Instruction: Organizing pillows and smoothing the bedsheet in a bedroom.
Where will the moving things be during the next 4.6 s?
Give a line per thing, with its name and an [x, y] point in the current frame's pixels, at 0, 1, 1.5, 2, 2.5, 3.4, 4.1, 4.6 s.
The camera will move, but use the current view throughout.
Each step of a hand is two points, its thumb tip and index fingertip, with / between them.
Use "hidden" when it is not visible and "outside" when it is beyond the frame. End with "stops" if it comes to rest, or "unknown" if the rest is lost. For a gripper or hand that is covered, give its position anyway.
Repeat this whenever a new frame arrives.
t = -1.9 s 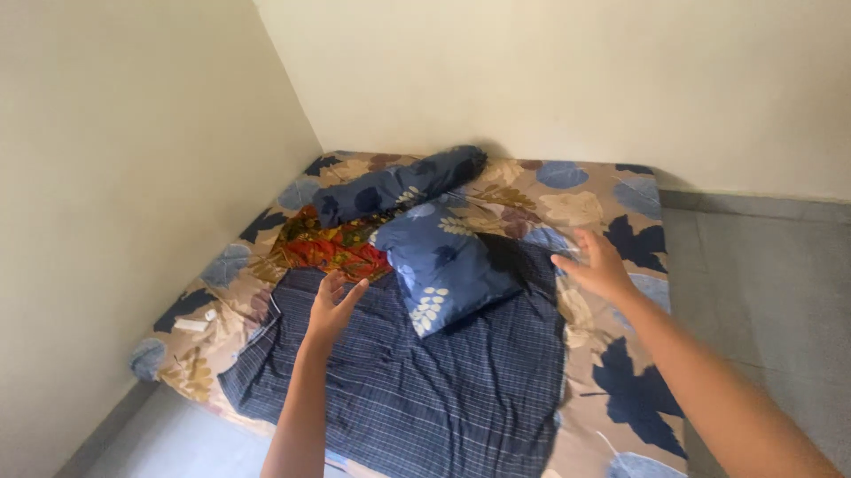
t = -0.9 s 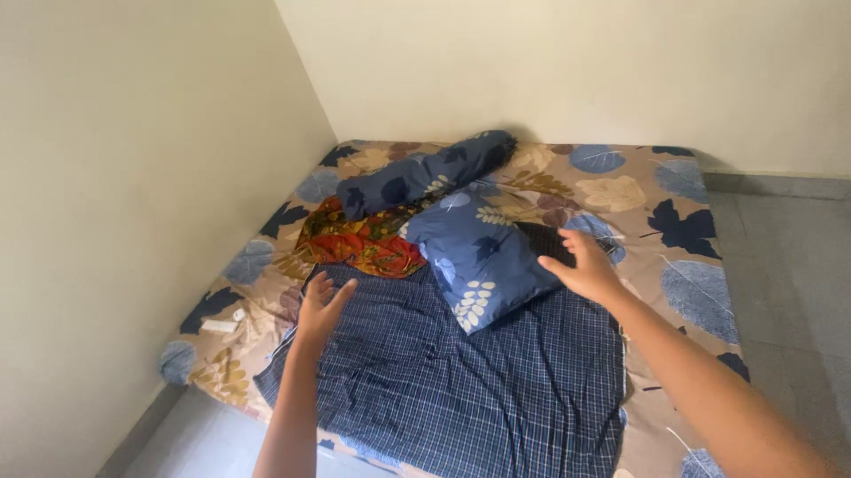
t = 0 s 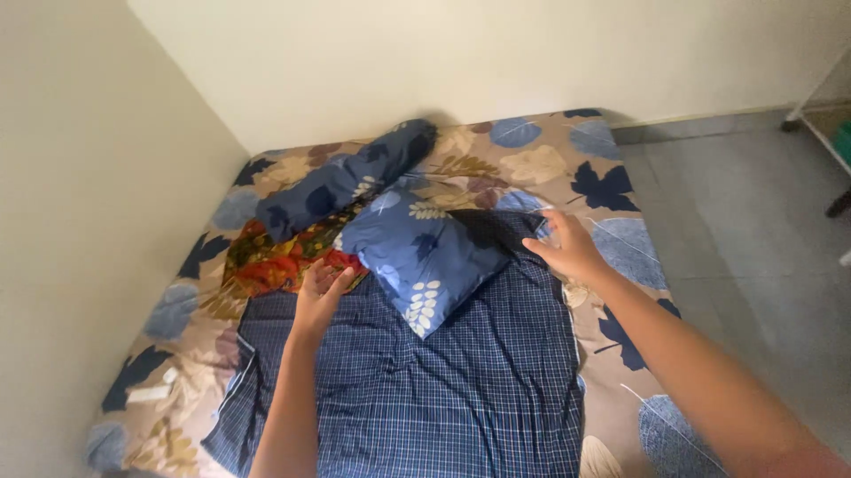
blue leaf-print pillow: [420, 256] [420, 256] [420, 256] [431, 250] [429, 270] [402, 237] [433, 270] [453, 263]
left hand: [348, 270]/[324, 258] [380, 252]/[365, 244] [400, 286]/[383, 281] [426, 298]/[411, 299] [424, 295]/[425, 302] [402, 276]/[406, 281] [398, 207]/[400, 213] [380, 174]/[384, 176]
right hand: [524, 245]/[544, 211] [494, 248]/[515, 231] [479, 259]/[496, 246] [464, 276]/[480, 270] [446, 280]/[447, 286] [451, 266]/[457, 281] [423, 235]/[448, 209] [433, 242]/[465, 186]

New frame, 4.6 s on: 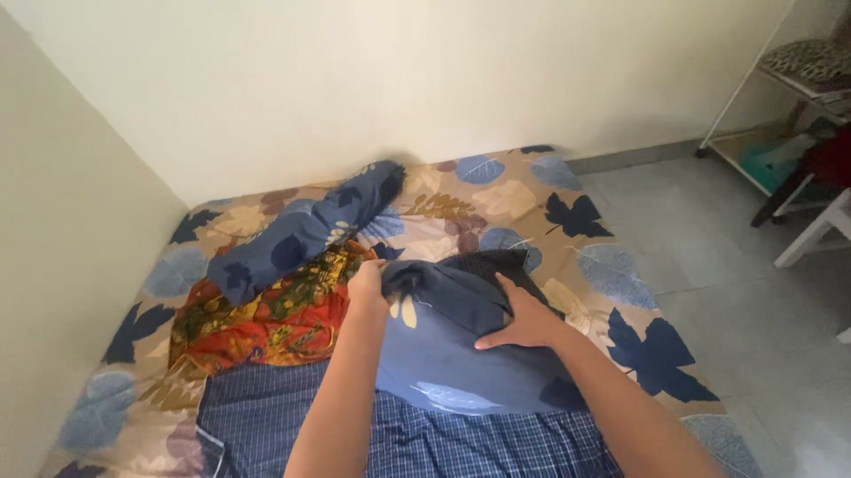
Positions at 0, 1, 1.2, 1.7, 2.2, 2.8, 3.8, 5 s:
blue leaf-print pillow: [465, 343] [407, 372] [409, 368] [409, 361] [405, 358] [402, 364] [461, 403] [553, 442]
left hand: [384, 260]/[388, 260] [316, 339]/[315, 372] [336, 320]/[294, 310] [361, 379]/[356, 306] [363, 370]/[356, 306] [361, 363]/[355, 317] [360, 364]/[362, 352] [449, 451]/[427, 422]
right hand: [481, 349]/[498, 272] [490, 388]/[482, 330] [490, 383]/[484, 328] [487, 373]/[485, 322] [484, 369]/[483, 319] [485, 370]/[486, 329] [516, 342]/[513, 314] [577, 371]/[555, 342]

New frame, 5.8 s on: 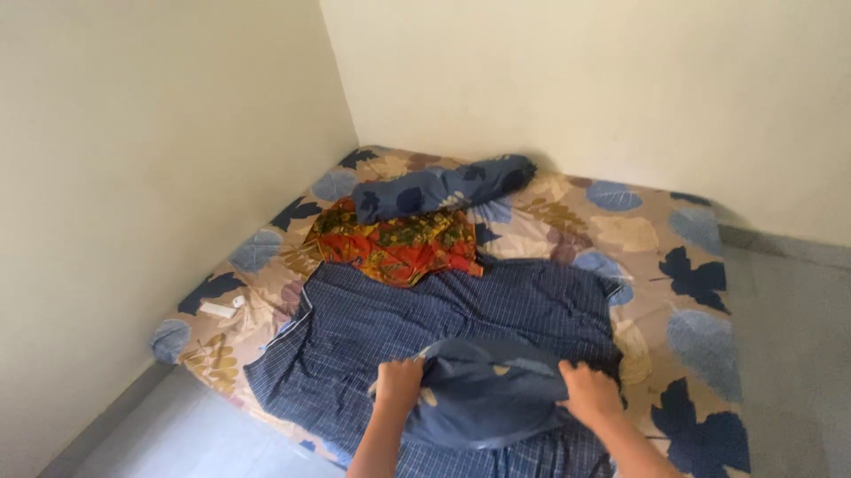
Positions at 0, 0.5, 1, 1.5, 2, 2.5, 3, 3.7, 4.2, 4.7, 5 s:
blue leaf-print pillow: [485, 393] [509, 396] [505, 397] [508, 394] [507, 389] [551, 413] [611, 447] outside outside outside outside
left hand: [417, 380]/[416, 368] [431, 387]/[429, 374] [433, 392]/[431, 370] [435, 387]/[434, 367] [435, 368]/[435, 357] [460, 350]/[464, 339] [523, 353]/[527, 345] [629, 400]/[636, 391] [849, 465]/outside outside outside
right hand: [558, 404]/[565, 371] [580, 401]/[581, 367] [578, 395]/[578, 363] [579, 391]/[580, 360] [581, 387]/[579, 357] [636, 388]/[643, 356] [742, 453]/[763, 425] outside outside outside outside

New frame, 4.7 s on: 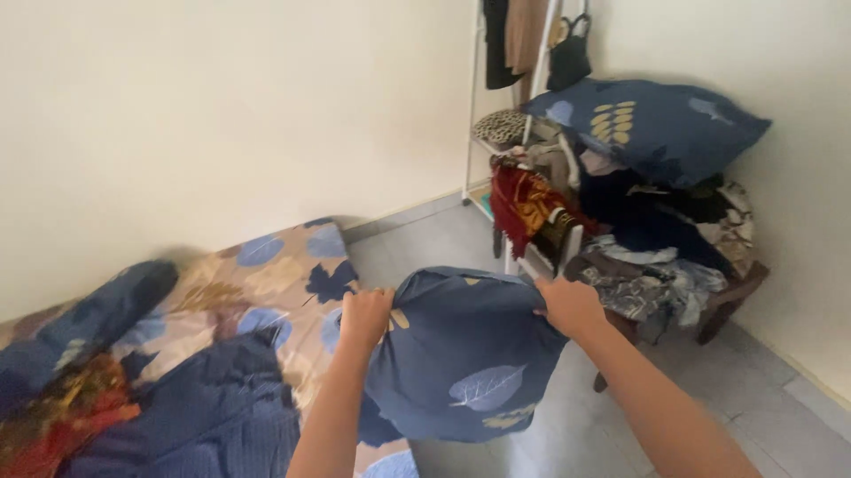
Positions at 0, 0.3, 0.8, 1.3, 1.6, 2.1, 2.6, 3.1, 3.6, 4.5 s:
blue leaf-print pillow: [459, 353] [468, 337] [490, 278] [533, 211] [546, 186] [578, 98] [642, 72] [673, 60] [708, 38] [632, 124]
left hand: [382, 306]/[385, 300] [398, 281]/[399, 275] [434, 217]/[436, 211] [507, 141]/[509, 136] [530, 119]/[534, 109] [575, 47]/[575, 7] [545, 129]/[527, 171] [560, 91]/[554, 119] [591, 42]/[582, 54] [562, 94]/[543, 98]
right hand: [538, 311]/[542, 287] [543, 293]/[548, 270] [568, 261]/[580, 232] [572, 213]/[588, 147] [575, 180]/[597, 146] [610, 106]/[628, 92] [693, 30]/[699, 23] [739, 16]/[741, 11] [789, 15]/[777, 19] [698, 113]/[705, 144]

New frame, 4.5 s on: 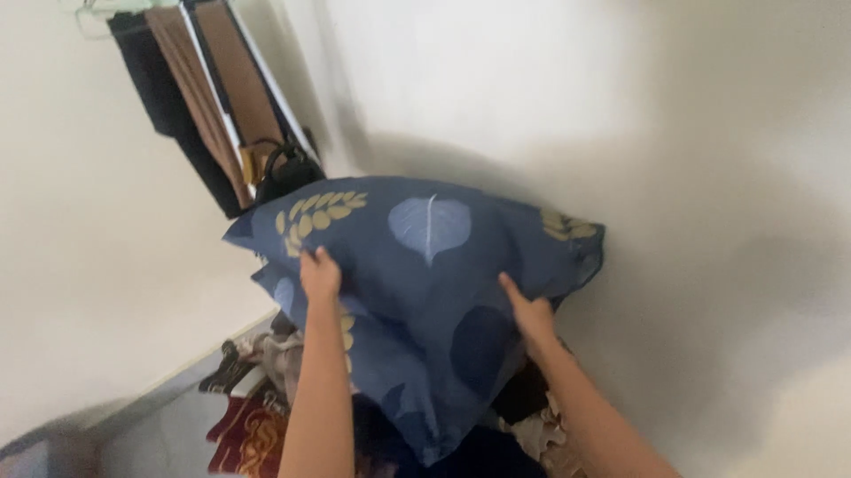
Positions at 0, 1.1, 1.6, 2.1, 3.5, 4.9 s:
blue leaf-print pillow: [425, 285] [439, 284] [434, 283] [437, 275] [444, 269] [420, 258]
left hand: [321, 245]/[301, 248] [181, 328]/[134, 339] [136, 352]/[90, 354] [177, 324]/[141, 328] [359, 254]/[314, 246] [327, 246]/[301, 247]
right hand: [502, 279]/[531, 303] [371, 317]/[398, 256] [376, 311]/[401, 252] [371, 297]/[396, 243] [448, 214]/[465, 212] [466, 224]/[487, 226]

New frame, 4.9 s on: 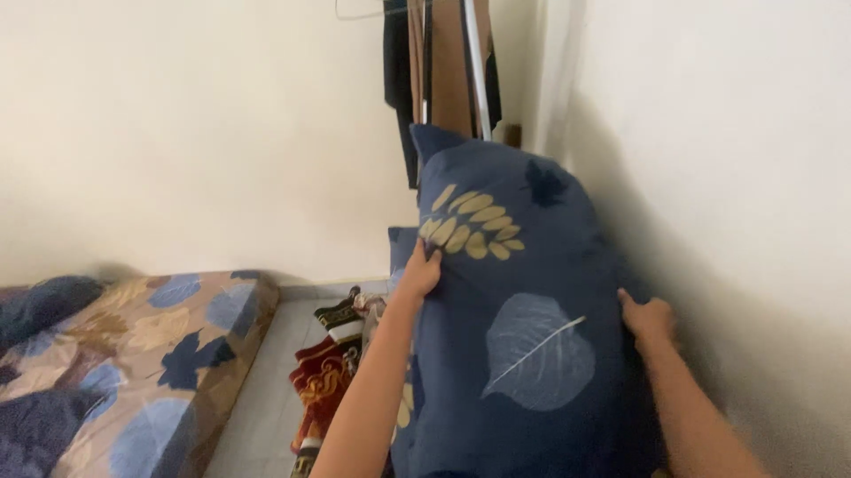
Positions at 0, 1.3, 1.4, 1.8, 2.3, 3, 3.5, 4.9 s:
left hand: [438, 249]/[418, 237] [474, 306]/[455, 251] [477, 307]/[457, 251] [476, 305]/[457, 250] [478, 304]/[457, 250] [480, 303]/[459, 249] [476, 309]/[453, 257] [469, 313]/[446, 262]
right hand: [616, 293]/[649, 308] [487, 269]/[503, 241] [487, 270]/[503, 240] [486, 271]/[502, 240] [490, 272]/[505, 240] [553, 279]/[584, 254] [472, 295]/[478, 256] [570, 277]/[600, 250]

